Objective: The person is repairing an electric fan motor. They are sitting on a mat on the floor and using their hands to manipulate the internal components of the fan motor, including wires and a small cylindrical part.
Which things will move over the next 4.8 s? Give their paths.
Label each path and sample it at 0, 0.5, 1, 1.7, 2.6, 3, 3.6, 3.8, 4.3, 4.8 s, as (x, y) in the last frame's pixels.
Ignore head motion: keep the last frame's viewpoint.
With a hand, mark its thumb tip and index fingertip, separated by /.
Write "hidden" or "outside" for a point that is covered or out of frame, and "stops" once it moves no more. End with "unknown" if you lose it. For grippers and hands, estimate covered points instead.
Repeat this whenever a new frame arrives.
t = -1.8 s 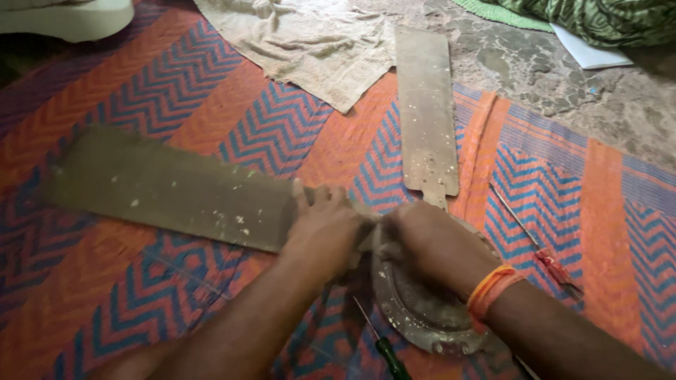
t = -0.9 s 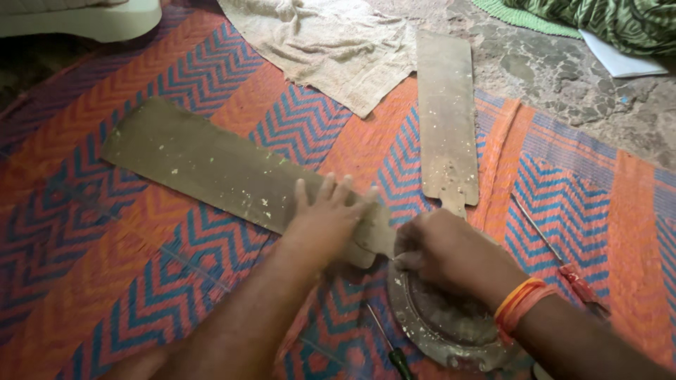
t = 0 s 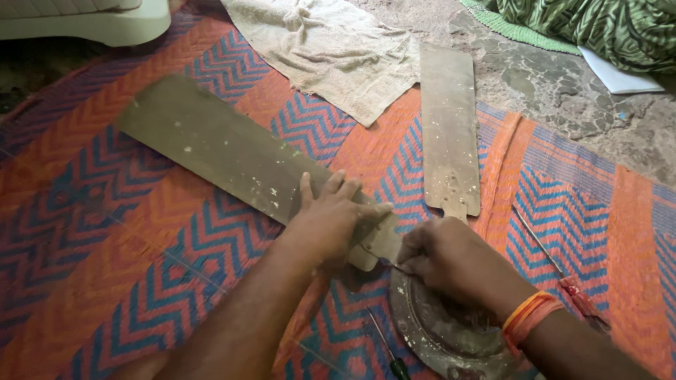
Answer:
brown metal fan blade: (245, 169) (259, 178) (229, 201) (248, 185) (229, 269) (230, 267) (237, 242) (233, 238) (229, 236) (226, 233)
left hand: (341, 251)/(390, 208) (346, 249)/(386, 201) (336, 261)/(385, 214) (346, 254)/(397, 210) (346, 300)/(378, 232) (357, 313)/(390, 245) (357, 291)/(396, 250) (358, 295)/(388, 258) (360, 290)/(390, 256) (357, 291)/(380, 263)
right hand: (406, 267)/(402, 260) (403, 266)/(407, 256) (401, 268)/(409, 262) (415, 261)/(412, 252) (422, 282)/(408, 276) (415, 291)/(407, 281) (402, 288)/(408, 281) (402, 288)/(407, 279) (394, 289)/(403, 279) (400, 284)/(407, 279)

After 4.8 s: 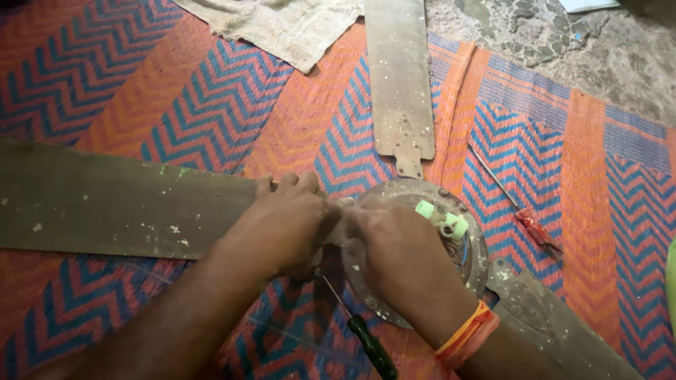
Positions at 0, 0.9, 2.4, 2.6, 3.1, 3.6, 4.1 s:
brown metal fan blade: (137, 207) (127, 206) (103, 170) (114, 177) (120, 172) (112, 167) (118, 177)
left hand: (306, 253)/(331, 220) (278, 274)/(342, 194) (299, 233)/(344, 183) (300, 238)/(344, 183) (305, 210)/(344, 184) (304, 218)/(343, 185) (308, 210)/(343, 185)
right hand: (348, 241)/(356, 235) (351, 246)/(355, 243) (381, 196)/(384, 200) (375, 203)/(368, 195) (366, 238)/(358, 227) (359, 239)/(360, 235) (355, 242)/(357, 233)

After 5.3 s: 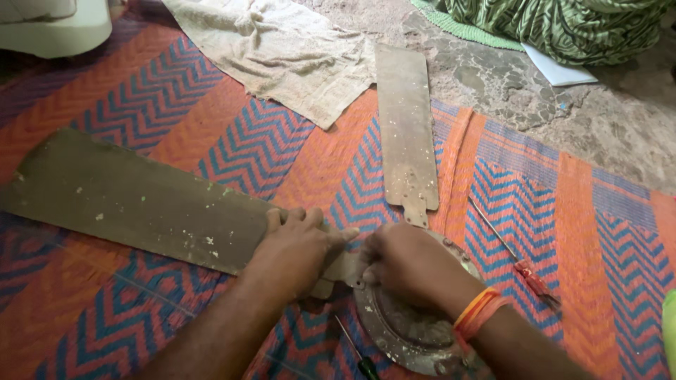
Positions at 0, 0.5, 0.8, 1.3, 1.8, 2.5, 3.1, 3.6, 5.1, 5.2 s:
brown metal fan blade: (167, 214) (171, 214) (169, 212) (167, 215) (167, 218) (164, 219) (165, 219) (163, 222) (169, 226) (168, 228)
left hand: (319, 264)/(356, 230) (321, 260)/(358, 228) (321, 257)/(358, 228) (319, 263)/(356, 231) (322, 262)/(355, 233) (319, 269)/(355, 232) (314, 261)/(355, 232) (316, 260)/(355, 231) (364, 298)/(361, 285) (361, 295)/(363, 290)
right hand: (371, 274)/(363, 275) (369, 278)/(365, 273) (368, 278)/(362, 277) (369, 280)/(365, 280) (354, 282)/(364, 282) (348, 284)/(364, 280) (349, 294)/(361, 277) (341, 275)/(358, 269) (391, 265)/(389, 249) (389, 264)/(388, 250)

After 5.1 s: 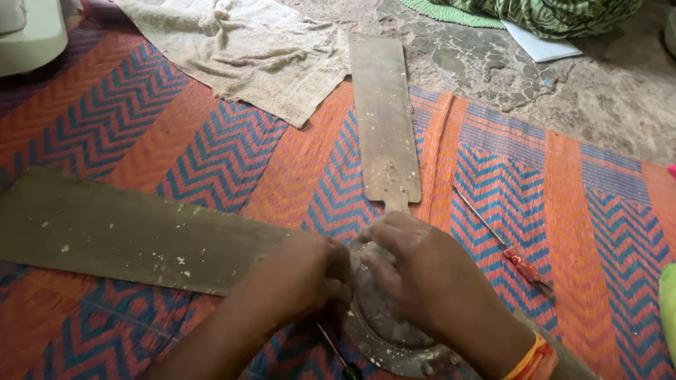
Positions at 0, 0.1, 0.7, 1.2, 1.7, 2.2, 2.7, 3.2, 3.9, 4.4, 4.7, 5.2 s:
brown metal fan blade: (384, 120) (384, 120) (384, 120) (384, 120) (391, 116) (376, 106) (372, 108) (370, 120) (364, 126) (417, 126) (475, 144) (488, 157)
left hand: (344, 295)/(341, 282) (342, 293)/(343, 287) (334, 282)/(345, 284) (369, 183)/(358, 165) (395, 192)/(367, 197) (361, 165)/(358, 166) (363, 167)/(363, 169) (367, 191)/(365, 189) (359, 207)/(363, 204) (410, 195)/(406, 183) (442, 204)/(437, 201) (455, 224)/(439, 224)
right hand: (366, 260)/(364, 243) (363, 259)/(363, 244) (367, 247)/(365, 237) (446, 209)/(441, 187) (434, 218)/(427, 220) (437, 216)/(422, 229) (460, 220)/(448, 214) (457, 240)/(441, 241) (434, 222)/(423, 224) (456, 218)/(447, 218) (476, 230)/(463, 227) (469, 247)/(466, 240)

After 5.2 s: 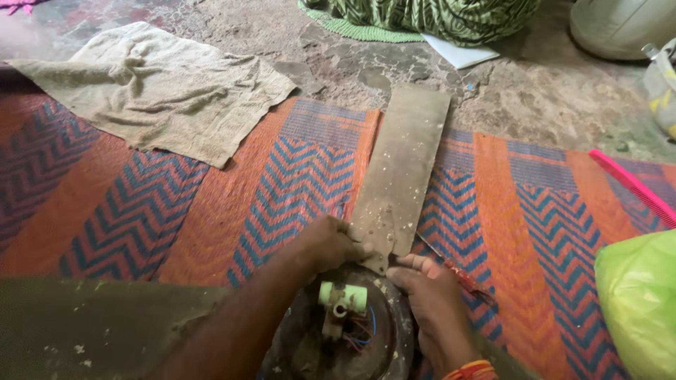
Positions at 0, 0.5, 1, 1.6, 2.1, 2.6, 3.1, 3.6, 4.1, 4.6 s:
brown metal fan blade: (74, 327) (74, 327) outside outside outside outside outside outside stops
brown metal fan blade: (401, 172) (390, 162) (344, 167) (327, 161) (304, 153) (304, 160) (305, 166) (301, 164) stops
round fan motor with green capacitor: (340, 329) (340, 329) (322, 345) (329, 344) stops
left hand: (374, 251)/(363, 250) (353, 245)/(344, 249) (328, 254)/(324, 258) (320, 254)/(314, 257) (316, 258)/(306, 253) (321, 265)/(304, 251) (323, 262)/(312, 263) (321, 266)/(310, 262) (324, 264)/(312, 258) (325, 265)/(307, 263)
right hand: (392, 272)/(392, 262) (367, 260)/(377, 242) (348, 264)/(353, 240) (344, 260)/(348, 234) (341, 256)/(344, 226) (346, 273)/(351, 267) (336, 268)/(350, 266) (332, 267)/(342, 261) (332, 271)/(335, 258) (334, 270)/(333, 264)

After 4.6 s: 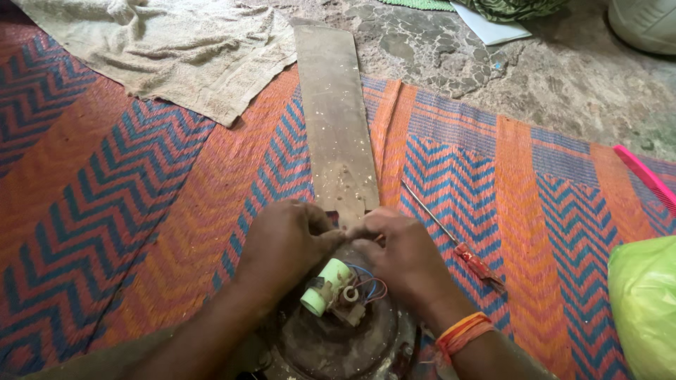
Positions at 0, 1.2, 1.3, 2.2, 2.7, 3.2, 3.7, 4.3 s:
left hand: (344, 239)/(323, 235) (343, 243)/(340, 230) (340, 243)/(330, 235) (338, 244)/(323, 238) (344, 246)/(334, 230) (343, 242)/(341, 226) (342, 244)/(333, 234) (342, 245)/(333, 225)

